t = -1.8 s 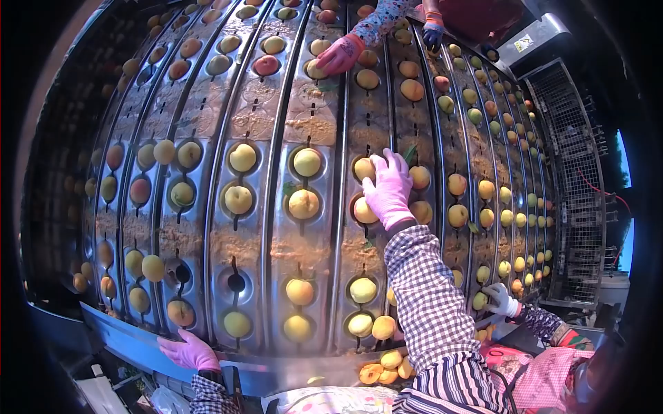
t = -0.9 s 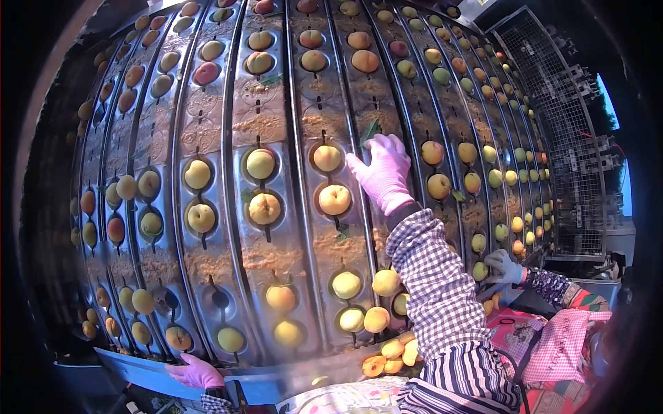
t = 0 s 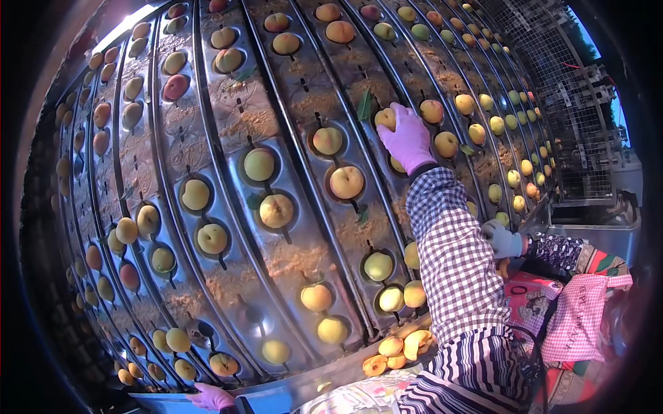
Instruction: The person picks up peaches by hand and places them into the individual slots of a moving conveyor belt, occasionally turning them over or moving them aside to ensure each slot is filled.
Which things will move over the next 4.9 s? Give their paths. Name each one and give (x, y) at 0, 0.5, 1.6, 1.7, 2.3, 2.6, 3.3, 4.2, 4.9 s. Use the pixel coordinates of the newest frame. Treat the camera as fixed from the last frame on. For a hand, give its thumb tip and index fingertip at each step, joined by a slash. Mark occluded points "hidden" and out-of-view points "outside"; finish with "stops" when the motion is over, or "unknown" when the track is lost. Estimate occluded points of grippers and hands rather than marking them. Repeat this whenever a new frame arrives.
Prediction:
yellow peach: (126, 230) (126, 230) (126, 230) (126, 230) (126, 230) (126, 230) (121, 241) (229, 338) (229, 338)
yellow peach: (178, 339) (178, 339) (178, 339) (178, 339) (178, 339) (178, 339) (178, 339) (178, 339) (197, 335)
right hand: (381, 126)/(393, 109) (316, 153)/(325, 126) (199, 208)/(182, 188) (188, 209)/(190, 184) (204, 261)/(190, 231) (167, 274)/(149, 257) (126, 250)/(116, 223) (186, 355)/(173, 331) (188, 353)/(169, 329)

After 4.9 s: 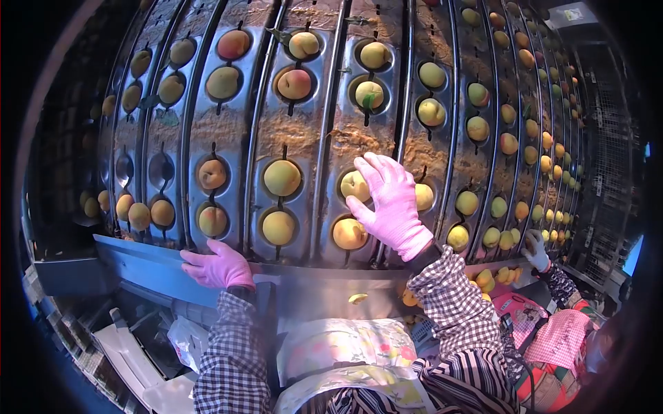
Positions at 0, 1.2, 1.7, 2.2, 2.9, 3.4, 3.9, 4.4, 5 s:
left hand: (208, 241)/(180, 254) (169, 237)/(147, 245) (162, 234)/(139, 242) stops
right hand: (352, 200)/(360, 161) (365, 57)/(376, 40) (301, 55)/(294, 31) (280, 86)/(294, 71) (228, 92)/(211, 67) (222, 96)/(212, 66) (228, 56)/(220, 31) (228, 46)/(234, 23) (187, 58)/(200, 33)

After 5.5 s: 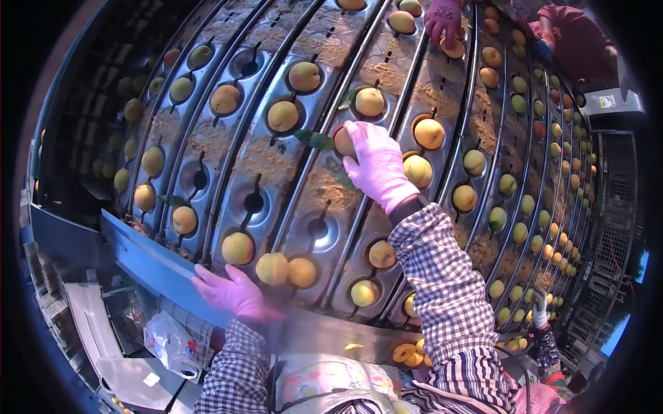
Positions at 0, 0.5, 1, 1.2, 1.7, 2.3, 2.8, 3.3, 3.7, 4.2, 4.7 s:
creased yellow peach: (272, 268) (272, 268) (272, 268) (272, 268) (272, 268) (272, 268) (272, 268) (272, 268) (272, 268) (272, 268) (285, 250)
right hand: (347, 157)/(351, 125) (363, 110)/(372, 85) (355, 108)/(369, 84) (323, 116)/(335, 96) (274, 123)/(278, 96) (277, 121)/(285, 100) (286, 93)/(307, 82) (282, 82)/(287, 55) (222, 109)/(225, 88) (235, 178)/(246, 146) (273, 271)/(282, 234)

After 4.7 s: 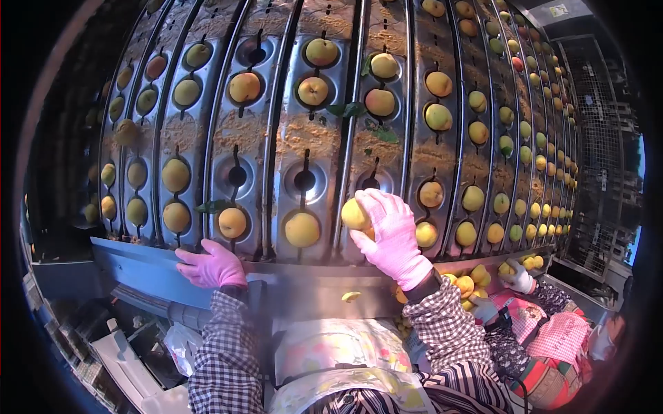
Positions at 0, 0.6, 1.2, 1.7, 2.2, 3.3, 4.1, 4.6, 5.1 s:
creased yellow peach: (356, 213) (375, 188) stops
large yellow peach: (301, 230) (301, 230) (301, 230) (301, 230) (301, 230) (287, 232) (293, 232) (290, 230) (276, 233)
left hand: (203, 241)/(176, 252) (173, 235)/(151, 248) stops
right hand: (356, 234)/(361, 195) (398, 234)/(413, 208) (374, 246)/(392, 223) (417, 243)/(430, 226) (424, 201)/(438, 180) (288, 250)/(290, 216) (296, 249)/(302, 218) (290, 243)/(301, 218) (227, 239)/(222, 208)

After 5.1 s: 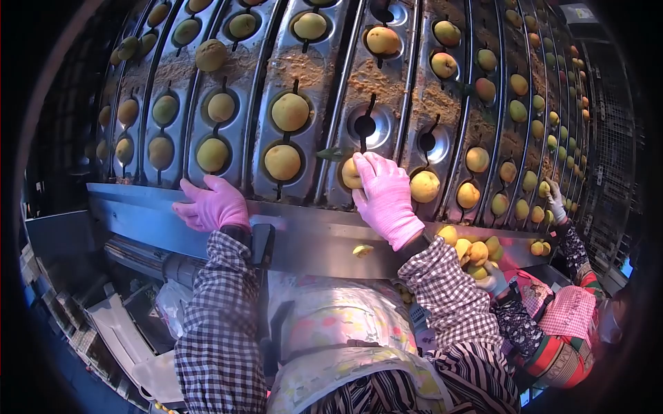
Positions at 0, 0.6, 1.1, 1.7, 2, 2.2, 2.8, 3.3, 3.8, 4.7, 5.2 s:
blemished yellow peach: (211, 56) (211, 56) (211, 56) (211, 56) (211, 56) (211, 56) (211, 56) (211, 56) (211, 56) (231, 56) (367, 121)
right hand: (353, 191)/(359, 155) (412, 193)/(433, 164) (418, 197)/(434, 177) (345, 180)/(374, 161) (289, 133)/(301, 90) (285, 129)/(281, 92) (274, 139)/(295, 105) (279, 185)/(280, 142) (282, 185)/(278, 144) (216, 51)/(240, 41) (363, 136)/(375, 97)

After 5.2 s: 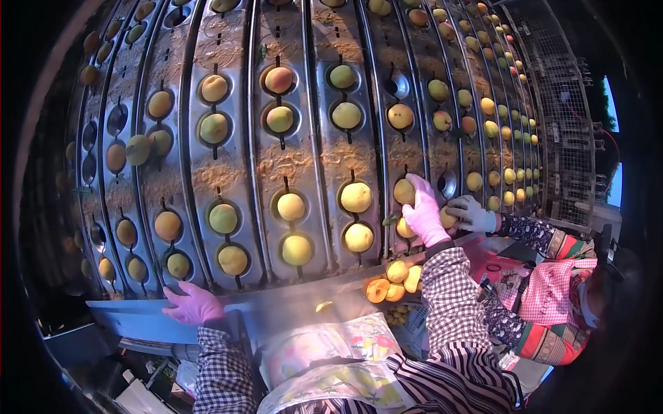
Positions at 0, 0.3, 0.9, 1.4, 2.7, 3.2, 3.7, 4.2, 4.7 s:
green peach: (138, 150) (138, 150) (138, 150) (138, 150) (398, 83) (395, 83) stops
left hand: (179, 282)/(163, 290) (179, 282)/(163, 290) (179, 285)/(163, 291) (165, 299)/(148, 307) (129, 291)/(122, 304) (128, 298)/(120, 309) (130, 294)/(121, 307) stops
right hand: (408, 205)/(412, 175) (406, 203)/(417, 177) (398, 130)/(411, 109) (340, 100)/(348, 72) (391, 87)/(410, 75) (396, 84)/(412, 78) (333, 83)/(344, 68) (344, 112)/(354, 88) (343, 124)/(352, 100)

